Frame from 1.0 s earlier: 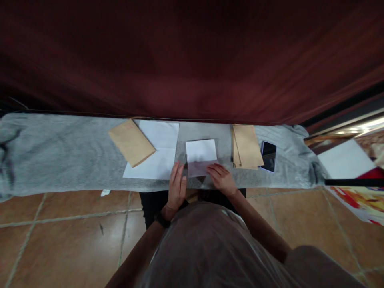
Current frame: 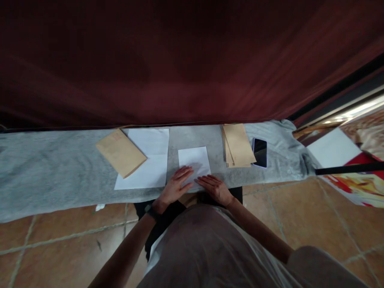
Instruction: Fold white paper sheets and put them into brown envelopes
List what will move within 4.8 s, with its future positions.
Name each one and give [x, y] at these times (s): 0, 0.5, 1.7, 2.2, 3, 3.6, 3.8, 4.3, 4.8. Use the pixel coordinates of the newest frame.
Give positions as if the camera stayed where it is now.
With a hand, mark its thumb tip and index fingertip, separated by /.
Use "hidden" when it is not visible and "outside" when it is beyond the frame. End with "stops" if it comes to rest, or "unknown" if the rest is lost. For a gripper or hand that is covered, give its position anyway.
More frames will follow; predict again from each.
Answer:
folded white paper sheet: [195, 168] [194, 170] [193, 160] stops
left hand: [191, 183]/[194, 171] [180, 187]/[187, 183] [181, 163]/[180, 165] [180, 160]/[178, 162] [180, 159]/[177, 161] [198, 170]/[192, 159] [193, 169]/[189, 158] [200, 168]/[198, 157] [201, 168]/[196, 157]
right hand: [205, 189]/[197, 182] [212, 187]/[206, 183] [207, 160]/[209, 161] [206, 156]/[210, 156] [195, 175]/[194, 163] [199, 171]/[196, 161] [202, 166]/[202, 156] [204, 165]/[203, 156] [204, 153]/[201, 147]

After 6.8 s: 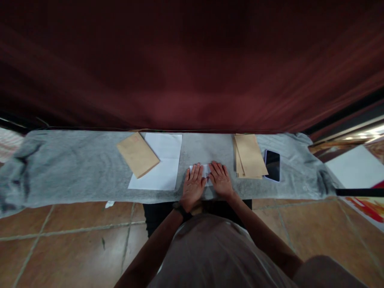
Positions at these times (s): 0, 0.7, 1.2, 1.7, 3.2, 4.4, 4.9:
left hand: [205, 180]/[203, 168] [209, 181]/[207, 169] [208, 189]/[206, 175] [210, 186]/[208, 173] [200, 164]/[200, 165] [206, 182]/[205, 171] [199, 181]/[197, 168]
right hand: [211, 175]/[210, 166] [211, 174]/[208, 166] [213, 184]/[214, 172] [216, 187]/[216, 175] [213, 185]/[209, 173] [215, 178]/[215, 171] [206, 177]/[206, 167]

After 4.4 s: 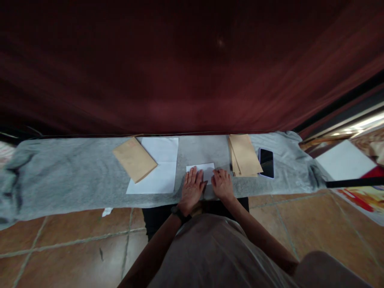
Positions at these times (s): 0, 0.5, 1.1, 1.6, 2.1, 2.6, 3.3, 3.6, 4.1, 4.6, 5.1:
folded white paper sheet: [201, 174] [200, 175] [201, 174] [201, 173] [201, 174] [200, 175] [200, 178] [191, 171] [201, 179] stops
left hand: [204, 183]/[202, 172] [197, 181]/[194, 169] [204, 187]/[201, 174] [202, 191]/[200, 179] [204, 182]/[201, 170] [198, 186]/[192, 174] [190, 195]/[186, 180] [184, 179]/[181, 169] [186, 180]/[194, 178] [200, 191]/[201, 179] [196, 192]/[193, 178]
right hand: [212, 177]/[212, 171] [203, 178]/[203, 168] [208, 178]/[208, 167] [198, 181]/[195, 172] [205, 179]/[202, 169] [204, 179]/[203, 169] [208, 168]/[203, 169] [207, 168]/[203, 168] [211, 188]/[204, 187] [208, 192]/[203, 188] [205, 187]/[204, 175]

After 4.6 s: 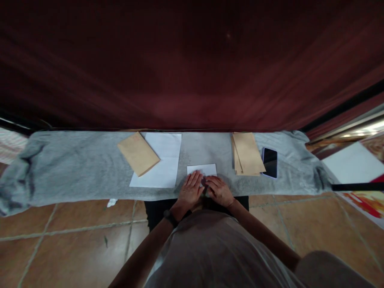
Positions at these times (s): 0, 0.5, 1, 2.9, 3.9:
brown envelope: [139, 154] [139, 154] [139, 154] [170, 174] [186, 184]
left hand: [200, 188]/[202, 176] [197, 188]/[194, 174] [200, 183]/[195, 170] [187, 186]/[184, 185] [196, 194]/[198, 173]
right hand: [208, 189]/[203, 185] [206, 184]/[206, 172] [208, 184]/[206, 173] [190, 180]/[186, 174] [212, 182]/[207, 181]

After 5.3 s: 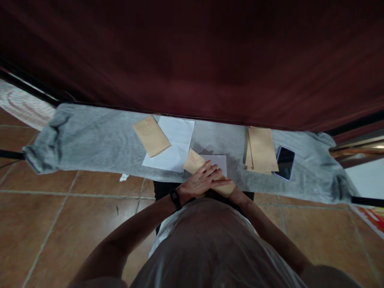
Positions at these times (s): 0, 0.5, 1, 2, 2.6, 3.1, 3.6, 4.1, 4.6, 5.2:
folded white paper sheet: [214, 164] [214, 164] [211, 166] [215, 164] [219, 164] [219, 167] [217, 166] [223, 162] [221, 165] [219, 165]
brown envelope: [209, 173] [200, 171] [171, 171] [174, 170] [176, 165] [177, 162] [178, 161] [180, 163] stops
left hand: [212, 182]/[232, 182] [202, 180]/[220, 171] [182, 180]/[181, 158] [184, 179]/[185, 156] [185, 174]/[190, 153] [184, 172]/[195, 152] [184, 168]/[196, 152] [187, 175]/[194, 152] [189, 175]/[193, 151] [190, 175]/[196, 152]
right hand: [208, 179]/[204, 174] [219, 181]/[215, 177] [218, 168]/[224, 162] [230, 163]/[227, 161] [233, 163]/[230, 161] [233, 164]/[231, 163] [233, 164]/[232, 162] [238, 161]/[236, 159] [233, 163]/[231, 162] [230, 164]/[228, 165]

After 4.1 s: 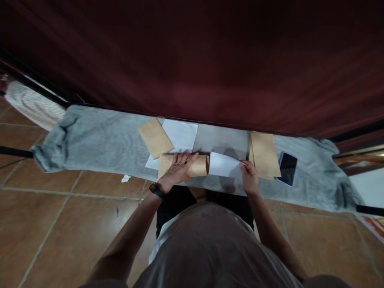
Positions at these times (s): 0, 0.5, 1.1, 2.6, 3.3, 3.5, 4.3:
brown envelope: [183, 166] [183, 166] [184, 166] [198, 167] [201, 167] [202, 167] [212, 156]
left hand: [189, 177]/[197, 155] [191, 177]/[196, 154] [192, 178]/[199, 155] [205, 182]/[214, 160] [206, 182]/[217, 160] [206, 181]/[218, 161] [210, 179]/[217, 159]
right hand: [240, 165]/[239, 163] [235, 167]/[233, 165] [233, 167]/[231, 169] [225, 171]/[223, 174] stops

